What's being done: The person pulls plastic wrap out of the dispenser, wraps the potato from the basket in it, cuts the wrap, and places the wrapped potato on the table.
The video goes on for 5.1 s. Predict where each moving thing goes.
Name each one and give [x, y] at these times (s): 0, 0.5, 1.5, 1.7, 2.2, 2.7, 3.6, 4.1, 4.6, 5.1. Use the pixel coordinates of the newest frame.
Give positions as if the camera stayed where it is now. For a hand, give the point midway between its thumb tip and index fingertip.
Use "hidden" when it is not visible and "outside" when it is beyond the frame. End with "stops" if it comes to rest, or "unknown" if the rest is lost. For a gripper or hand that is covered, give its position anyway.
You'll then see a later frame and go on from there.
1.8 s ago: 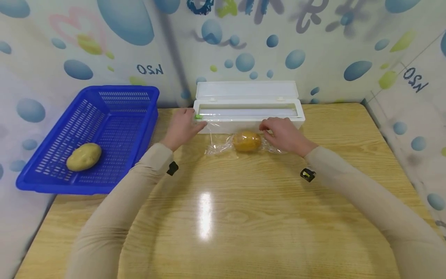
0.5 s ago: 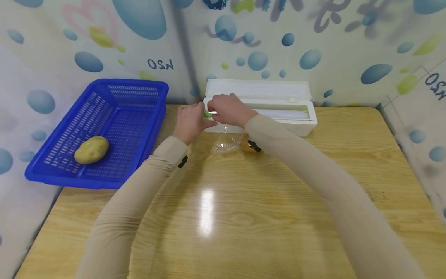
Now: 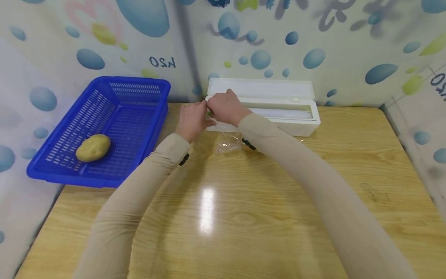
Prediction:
sheet of clear plastic wrap: [231, 143] [231, 143] [231, 143] [231, 143] [231, 143] [231, 143] [262, 137] [261, 136] [262, 137] [263, 139]
green slide cutter: [217, 114] [224, 115] [268, 117] [290, 118] [291, 118] hidden hidden [316, 117] stops
left hand: [208, 118] [206, 119] [207, 120] [207, 120] [207, 121] [208, 120] [206, 120] [208, 122] [210, 122] [222, 130]
right hand: [209, 114] [224, 115] [270, 118] [287, 119] [291, 120] unknown

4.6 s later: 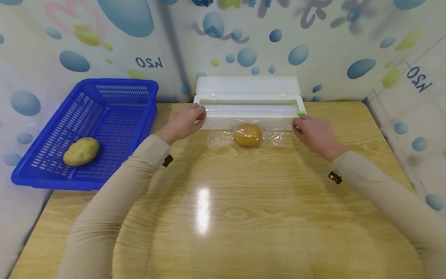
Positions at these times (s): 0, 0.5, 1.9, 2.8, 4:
orange-brown potato: [248, 135] [248, 135] [248, 138] [244, 149] [245, 152]
sheet of clear plastic wrap: [248, 133] [249, 135] [248, 137] [244, 148] [246, 152]
left hand: [199, 121] [211, 128] [226, 135] [225, 145] [240, 150]
right hand: [292, 129] [287, 140] [263, 138] [258, 150] [258, 161]

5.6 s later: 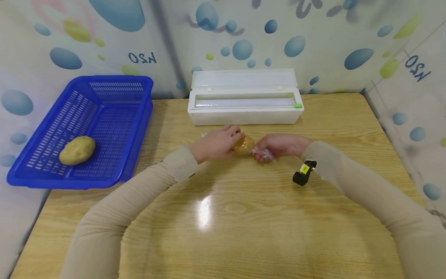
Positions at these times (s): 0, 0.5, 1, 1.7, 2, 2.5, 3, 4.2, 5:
left hand: [236, 145] [236, 141] [238, 141] [244, 141] stops
right hand: [251, 153] [251, 137] [253, 143] [256, 148] [258, 150] [262, 144] [257, 140] [261, 143] [256, 143]

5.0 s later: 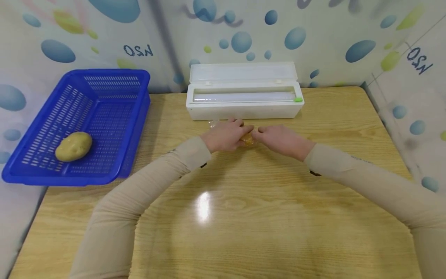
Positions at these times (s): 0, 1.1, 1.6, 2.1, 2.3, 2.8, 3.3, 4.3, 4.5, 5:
left hand: [245, 136] [247, 136] [247, 137] [246, 137] [246, 137] [247, 136] [247, 135] [239, 131] stops
right hand: [255, 138] [260, 135] [257, 128] [258, 136] [256, 135] [252, 132] [251, 132] [244, 134] stops

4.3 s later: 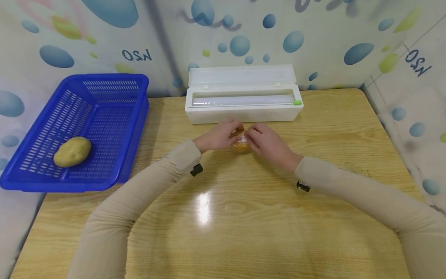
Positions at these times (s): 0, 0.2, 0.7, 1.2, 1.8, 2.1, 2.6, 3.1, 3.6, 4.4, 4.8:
left hand: [239, 134] [237, 134] [235, 133] [234, 135] [234, 139] [235, 139] [234, 141] [235, 141] [224, 145] [227, 148] [230, 145]

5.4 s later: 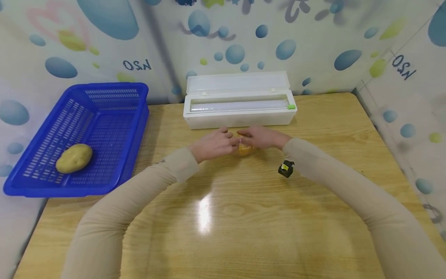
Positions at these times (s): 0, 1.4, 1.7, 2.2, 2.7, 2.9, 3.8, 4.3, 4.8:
sheet of clear plastic wrap: [242, 145] [247, 144] [246, 144] [243, 143] [245, 143] [246, 144] [250, 143] stops
left hand: [229, 148] [235, 144] [235, 146] [230, 135] [235, 142] [238, 142] [244, 145] stops
right hand: [235, 135] [241, 135] [242, 136] [244, 138] [247, 137] [250, 137] [249, 137] [251, 135] [250, 147]

